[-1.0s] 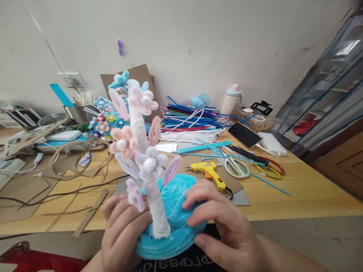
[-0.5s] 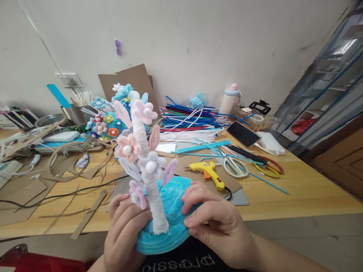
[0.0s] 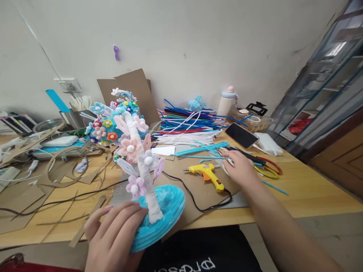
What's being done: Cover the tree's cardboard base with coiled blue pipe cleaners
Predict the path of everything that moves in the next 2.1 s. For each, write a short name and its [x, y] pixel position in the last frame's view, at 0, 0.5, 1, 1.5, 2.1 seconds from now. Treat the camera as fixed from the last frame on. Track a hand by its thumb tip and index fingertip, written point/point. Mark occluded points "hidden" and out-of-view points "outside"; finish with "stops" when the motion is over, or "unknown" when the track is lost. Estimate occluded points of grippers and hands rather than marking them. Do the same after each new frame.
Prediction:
pipe cleaner flower tree on blue round base: [149, 193] [164, 176] [179, 169] [179, 166] [173, 169]
short blue pipe cleaner: hidden [216, 153] [230, 127] [275, 112] hidden
left hand: [144, 224]/[145, 213] [159, 203]/[160, 194] [168, 197]/[168, 182] [167, 188]/[168, 176] [157, 202]/[159, 185]
right hand: [221, 159]/[220, 156] [213, 152]/[213, 147] [227, 122]/[226, 124] [250, 123]/[233, 120] [196, 200]/[194, 192]

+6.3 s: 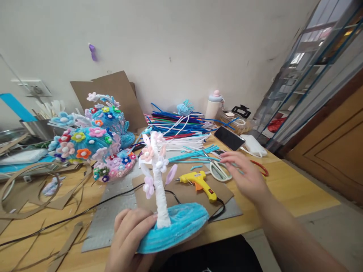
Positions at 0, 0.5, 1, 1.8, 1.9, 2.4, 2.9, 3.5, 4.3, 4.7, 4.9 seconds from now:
pipe cleaner flower tree on blue round base: [162, 200] [160, 201] [161, 189] [167, 186] [166, 186] [160, 192] [157, 199] [156, 204] [152, 218] [152, 215] [152, 214]
short blue pipe cleaner: [227, 162] hidden hidden [195, 208] [194, 209] [184, 216] [181, 222] [213, 176] hidden hidden hidden
long blue pipe cleaner: [242, 174] [242, 174] [242, 174] [242, 174] [242, 174] [242, 174] [242, 174] [242, 174] [226, 164] [221, 161] [220, 159]
left hand: [152, 233]/[158, 219] [149, 235]/[155, 222] [157, 221]/[158, 204] [166, 218]/[173, 200] [166, 219]/[172, 201] [168, 217]/[172, 218] [158, 230]/[166, 228] [156, 240]/[169, 228] [152, 267]/[155, 266] [151, 262]/[154, 261] [151, 261]/[155, 257]
right hand: [225, 166]/[217, 166] [226, 157]/[226, 152] unknown

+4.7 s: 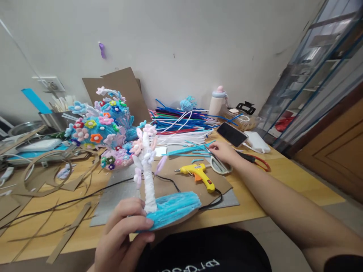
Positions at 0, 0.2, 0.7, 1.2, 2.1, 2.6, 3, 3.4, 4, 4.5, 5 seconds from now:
pipe cleaner flower tree on blue round base: [151, 190] [151, 190] [155, 181] [160, 170] [159, 173] [155, 177] [155, 177] [158, 173] [165, 167] [164, 171] [163, 171]
yellow hot glue gun: [197, 173] [197, 173] [197, 173] [197, 173] [197, 173] [197, 173] [196, 172] [197, 153] [229, 172] [217, 209] [217, 208]
long blue pipe cleaner: [220, 153] [219, 152] [225, 155] [204, 189] [227, 194] [237, 178] [250, 187] stops
left hand: [149, 226]/[151, 225] [149, 225]/[152, 222] [156, 214]/[157, 208] [164, 196]/[166, 188] [167, 200]/[164, 193] [160, 204]/[158, 201] [160, 203]/[159, 200] [160, 200]/[163, 194] [164, 195]/[164, 177] [161, 197]/[166, 185] [161, 197]/[166, 184]
right hand: [208, 149]/[208, 145] [203, 149]/[203, 145] [217, 155]/[209, 148] [197, 190]/[183, 186] [209, 166]/[204, 163] [216, 151]/[217, 148] [199, 181]/[204, 181] [199, 164]/[203, 160] [223, 185]/[218, 179] [209, 218]/[209, 218] [209, 219]/[215, 224]

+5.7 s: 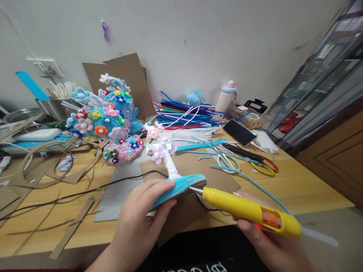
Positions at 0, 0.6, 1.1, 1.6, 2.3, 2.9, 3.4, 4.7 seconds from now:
pipe cleaner flower tree on blue round base: [171, 168] [164, 170] [161, 171] [155, 172] [150, 172] [151, 174] [163, 165] [170, 169]
yellow hot glue gun: [247, 209] [248, 217] [248, 216] [250, 213] [209, 176] [198, 166] stops
long blue pipe cleaner: [261, 188] [261, 188] [261, 188] [261, 188] [261, 188] [266, 190] hidden [205, 195]
left hand: [167, 198]/[173, 185] [159, 201]/[163, 189] [156, 204]/[161, 192] [148, 206]/[151, 195] [144, 206]/[143, 194] [144, 206]/[146, 195] [158, 195]/[163, 183] [169, 203]/[178, 187]
right hand: [231, 218]/[239, 226] [232, 233]/[225, 219] [232, 229]/[234, 233] [235, 222]/[237, 228] unknown

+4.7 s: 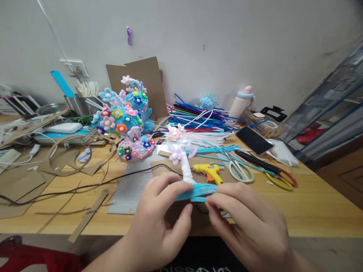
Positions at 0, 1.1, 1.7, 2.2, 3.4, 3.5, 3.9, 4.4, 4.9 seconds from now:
pipe cleaner flower tree on blue round base: [186, 171] [180, 175] [180, 176] [178, 176] [182, 178] stops
long blue pipe cleaner: [218, 201] [220, 202] [218, 197] [220, 199] [227, 204] [227, 204] [216, 203] [230, 205] [241, 210]
left hand: [185, 204]/[194, 189] [176, 202]/[182, 200] [177, 206]/[184, 204] [175, 205]/[181, 203] [180, 208]/[184, 209] stops
right hand: [213, 202]/[207, 205] [220, 203]/[223, 213] [218, 200]/[224, 217] [218, 201]/[219, 212] [205, 202]/[200, 203] [205, 203]/[201, 204] [207, 201]/[201, 202] [225, 203]/[224, 191] [257, 183]/[261, 199]

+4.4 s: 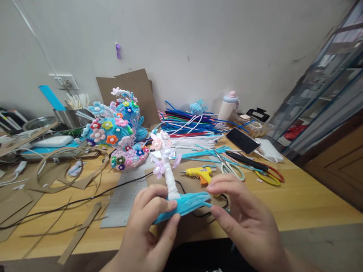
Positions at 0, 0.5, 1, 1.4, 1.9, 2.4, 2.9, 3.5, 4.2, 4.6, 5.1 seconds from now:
pipe cleaner flower tree on blue round base: [171, 184] [171, 184] [172, 184] [172, 184] [173, 183] [172, 185] [173, 186] [169, 183] [171, 182] [171, 182] [161, 188]
long blue pipe cleaner: [210, 206] [221, 210] [220, 210] [189, 212] [189, 212] [197, 211] [202, 210] [189, 209] [188, 209] [188, 209] [207, 212]
left hand: [171, 213]/[175, 212] [171, 214]/[175, 213] [170, 214]/[175, 213] [172, 214]/[176, 215] [174, 216]/[179, 213] [172, 216]/[176, 220] [173, 216]/[176, 219] [168, 212]/[172, 214] [173, 215]/[175, 212] [173, 212]/[176, 215] [158, 218]/[162, 219]
right hand: [212, 205]/[208, 193] [236, 183]/[240, 197] [239, 182]/[235, 190] [194, 209]/[184, 204] [188, 209]/[183, 205] [193, 210]/[187, 212] [194, 205]/[189, 214] [207, 235]/[204, 244] [206, 227]/[201, 239] [209, 229]/[200, 239] [201, 212]/[193, 194]

